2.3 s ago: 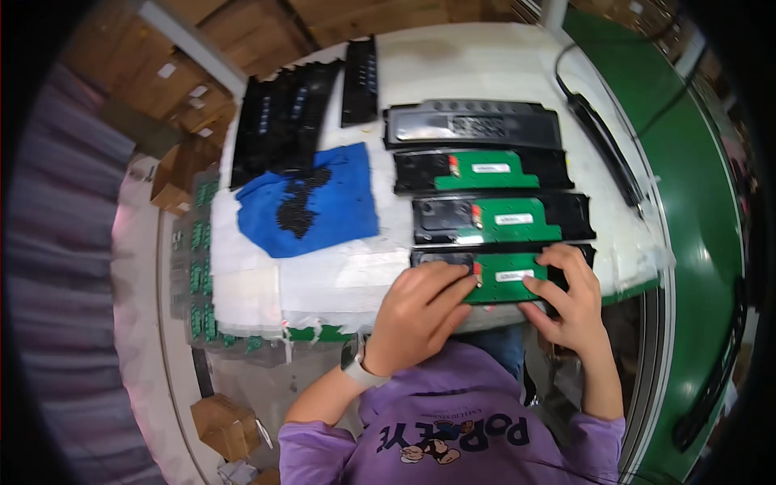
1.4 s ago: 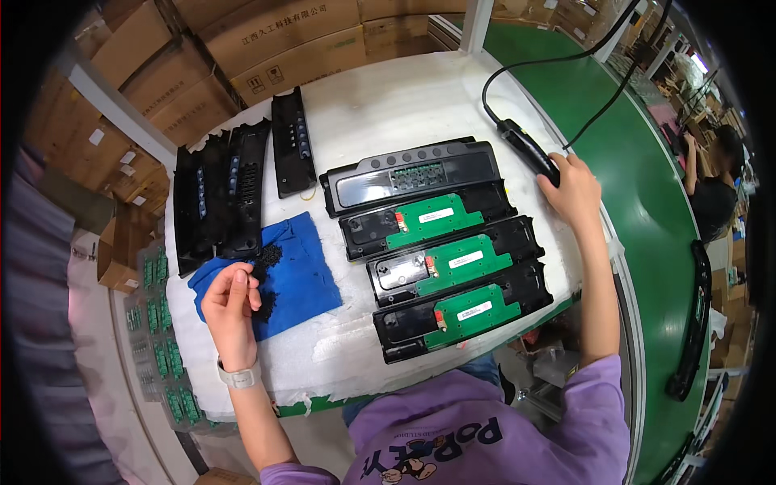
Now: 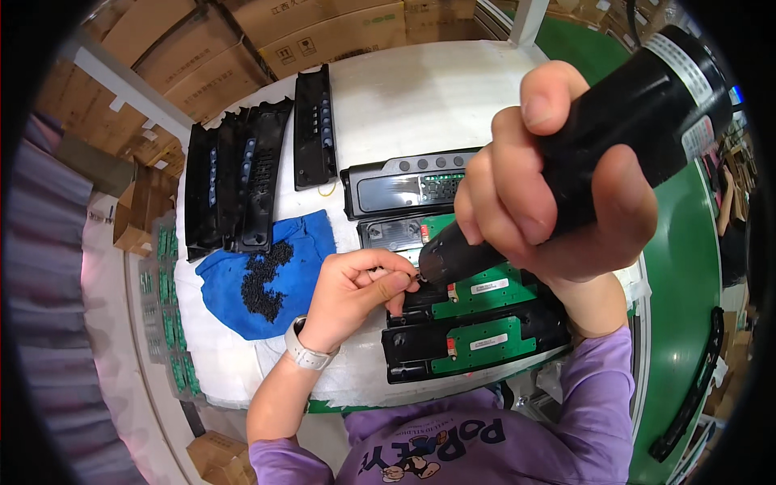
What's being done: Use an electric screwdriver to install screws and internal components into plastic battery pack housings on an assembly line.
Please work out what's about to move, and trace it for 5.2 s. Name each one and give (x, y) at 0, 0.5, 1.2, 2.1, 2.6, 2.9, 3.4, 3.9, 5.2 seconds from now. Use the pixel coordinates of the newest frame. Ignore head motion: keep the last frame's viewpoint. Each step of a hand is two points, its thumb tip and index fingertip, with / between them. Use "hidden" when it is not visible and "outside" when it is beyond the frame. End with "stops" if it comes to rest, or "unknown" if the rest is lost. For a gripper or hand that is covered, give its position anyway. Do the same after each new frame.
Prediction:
black electric screwdriver: (588, 152) (562, 155) (503, 126) (526, 127) (579, 168) (566, 170) (513, 192) (471, 253) (576, 189)
handful of small black screws: (410, 276) (409, 275) (370, 238) (390, 251) (403, 260) (401, 261) hidden hidden (402, 269)
left hand: (406, 277)/(414, 273) (409, 283)/(413, 275) (368, 236)/(376, 231) (371, 236)/(372, 219) (389, 261)/(400, 249) (393, 267)/(399, 254) (358, 231)/(373, 224) (349, 223)/(361, 223) (396, 259)/(397, 267)
right hand: (638, 154)/(507, 100) (551, 105)/(487, 92) (430, 163)/(433, 132) (458, 184)/(441, 139) (633, 148)/(547, 107) (596, 140)/(535, 107) (434, 238)/(432, 181) (399, 311)/(384, 251) (639, 194)/(545, 142)

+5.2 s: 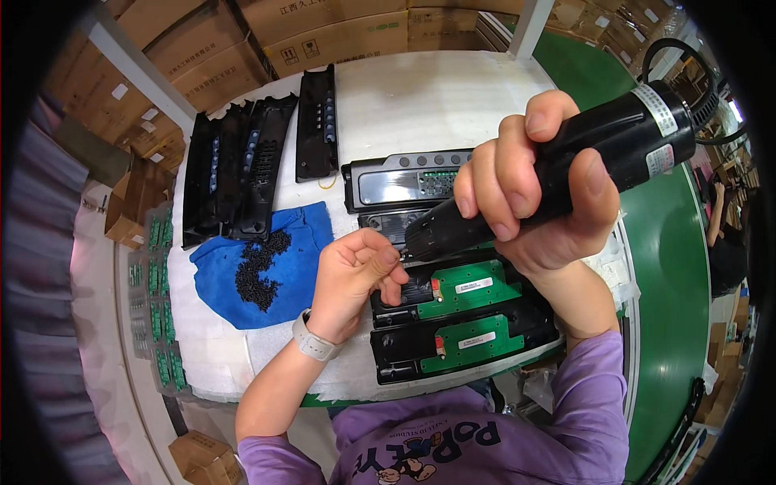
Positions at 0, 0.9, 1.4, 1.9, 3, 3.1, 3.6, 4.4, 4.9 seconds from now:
black electric screwdriver: (564, 164) (544, 154) (520, 159) (510, 188) (557, 173) (551, 173) (546, 212) (568, 201) (588, 188)
handful of small black screws: (399, 257) hidden hidden hidden (419, 264) (416, 264) hidden hidden (424, 264)
left hand: (395, 246)/(394, 256) (353, 218)/(367, 214) (351, 219)/(365, 224) (380, 225)/(382, 236) (417, 269)/(410, 264) (415, 271)/(407, 260) (341, 216)/(354, 210) (375, 223)/(378, 225) (423, 263)/(420, 263)
right hand: (618, 165)/(536, 123) (486, 181)/(484, 153) (449, 200)/(458, 172) (444, 229)/(455, 198) (585, 125)/(546, 121) (581, 122)/(545, 118) (465, 267)/(471, 218) (507, 246)/(504, 205) (621, 174)/(582, 143)

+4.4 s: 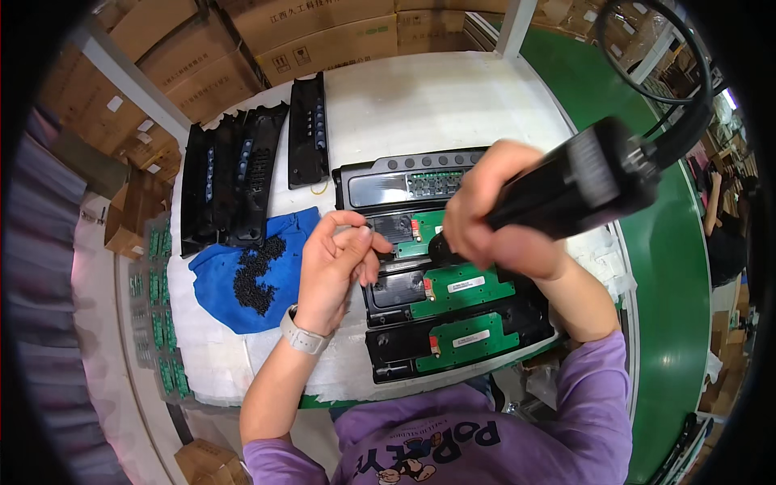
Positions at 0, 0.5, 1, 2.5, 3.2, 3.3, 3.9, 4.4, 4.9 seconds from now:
black electric screwdriver: (548, 194) (568, 179) (563, 169) (566, 235) (582, 217) (579, 217) (570, 167) (550, 168) (597, 223)
handful of small black screws: hidden (414, 264) (418, 269) hidden (430, 278) (431, 281) hidden hidden (420, 272)
left hand: (365, 226)/(369, 227) (413, 263)/(410, 263) (419, 276)/(414, 272) (368, 220)/(373, 224) (425, 276)/(424, 278) (428, 282)/(425, 279) (385, 245)/(396, 243) (386, 242)/(389, 247) (413, 264)/(411, 275)
right hand: (488, 241)/(484, 202) (601, 163)/(560, 135) (569, 131)/(528, 122) (490, 250)/(507, 225) (621, 190)/(593, 169) (615, 191)/(585, 172) (531, 166)/(523, 151) (488, 186)/(499, 175) (636, 204)/(602, 178)

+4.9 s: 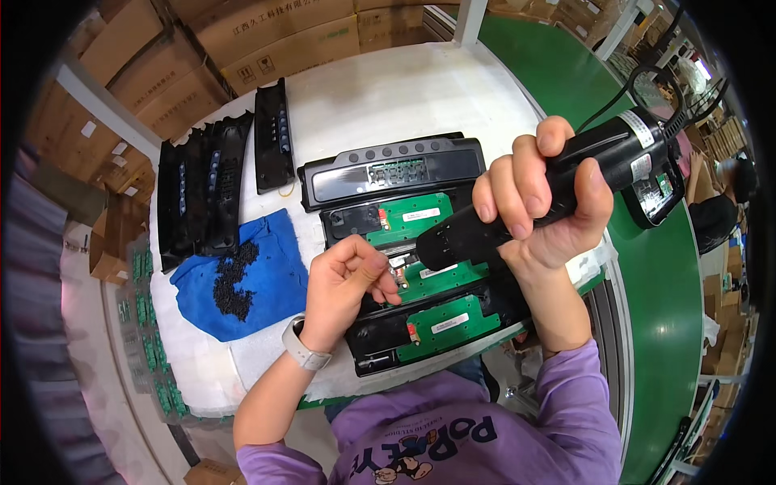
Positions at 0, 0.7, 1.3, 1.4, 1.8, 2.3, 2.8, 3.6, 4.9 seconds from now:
black electric screwdriver: (552, 186) (545, 198) (561, 172) (561, 173) (553, 169) (533, 210) (545, 213) (559, 188) (570, 251)
handful of small black screws: hidden hidden hidden hidden hidden hidden hidden (248, 259) (388, 273)
left hand: (381, 254)/(380, 265) (396, 267)/(392, 273) (433, 319)/(421, 260) (431, 318)/(423, 266) (424, 309)/(424, 275) (428, 307)/(424, 277) (242, 272)/(230, 275) (239, 241)/(251, 247) (383, 269)/(396, 269)
right hand: (591, 162)/(550, 140) (590, 174)/(553, 151) (546, 174)/(520, 159) (533, 184)/(513, 164) (506, 189)/(502, 170) (477, 234)/(488, 209) (539, 224)/(520, 188) (545, 199)/(517, 166) (584, 279)/(539, 211)

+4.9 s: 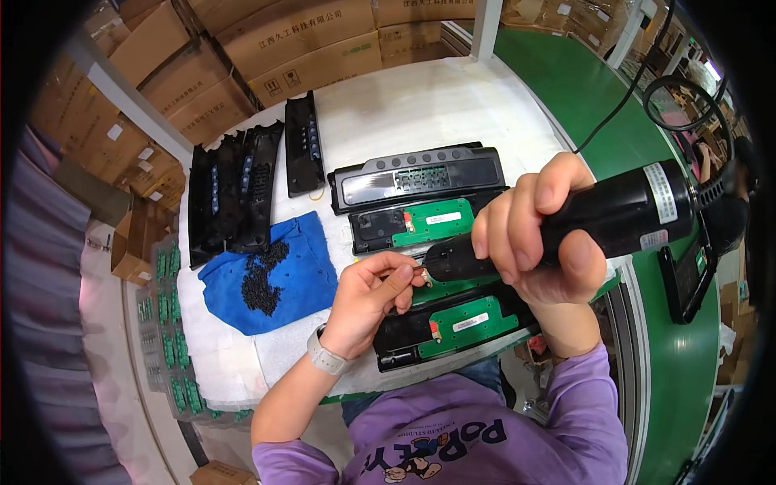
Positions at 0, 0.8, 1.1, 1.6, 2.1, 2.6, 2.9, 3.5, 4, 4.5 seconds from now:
black electric screwdriver: (570, 224) (566, 189) (534, 173) (524, 180) (509, 201) (555, 207) (547, 204) (507, 185) (487, 185) (499, 189)
handful of small black screws: (412, 269) (409, 276) (402, 269) (401, 269) (396, 263) (413, 269) (415, 272) (399, 263) stops
left hand: (408, 265)/(420, 266) (405, 275)/(412, 273) (401, 269)/(402, 265) (402, 267)/(409, 265) (398, 261)/(405, 261) (407, 271)/(411, 261) (411, 278)/(410, 263) (399, 263)/(407, 266) (392, 255)/(402, 260) (402, 265)/(407, 255)
right hand: (583, 245)/(541, 193) (574, 192)/(536, 163) (483, 197)/(483, 176) (467, 210)/(476, 190) (442, 230)/(457, 208) (588, 206)/(553, 171) (564, 189)/(536, 164) (449, 212)/(453, 188) (417, 223)/(434, 204) (437, 223)/(444, 195)

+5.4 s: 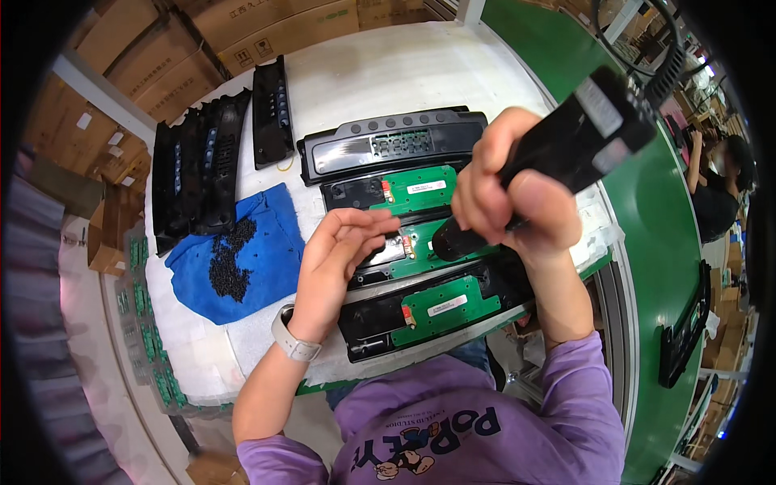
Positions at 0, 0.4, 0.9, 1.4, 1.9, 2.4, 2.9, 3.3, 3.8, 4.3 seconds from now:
black electric screwdriver: (548, 158) (527, 182) (507, 208) (518, 221) (562, 180) (554, 178) (547, 238) (514, 272) (578, 198) (583, 185)
left hand: (366, 229)/(380, 222) (352, 219)/(365, 218) (369, 223)/(367, 227) (376, 231)/(382, 240) (395, 257)/(398, 246) (394, 258)/(399, 247) (359, 230)/(369, 224) (361, 225)/(368, 222) (360, 220)/(372, 217) (392, 249)/(392, 241)
right hand: (519, 181)/(491, 156) (442, 234)/(455, 194) (425, 253)/(441, 220) (435, 272)/(443, 234) (606, 171)/(564, 135) (584, 154)/(553, 128) (455, 300)/(465, 245) (437, 323)/(449, 289) (554, 249)/(526, 198) (625, 184)/(588, 148)

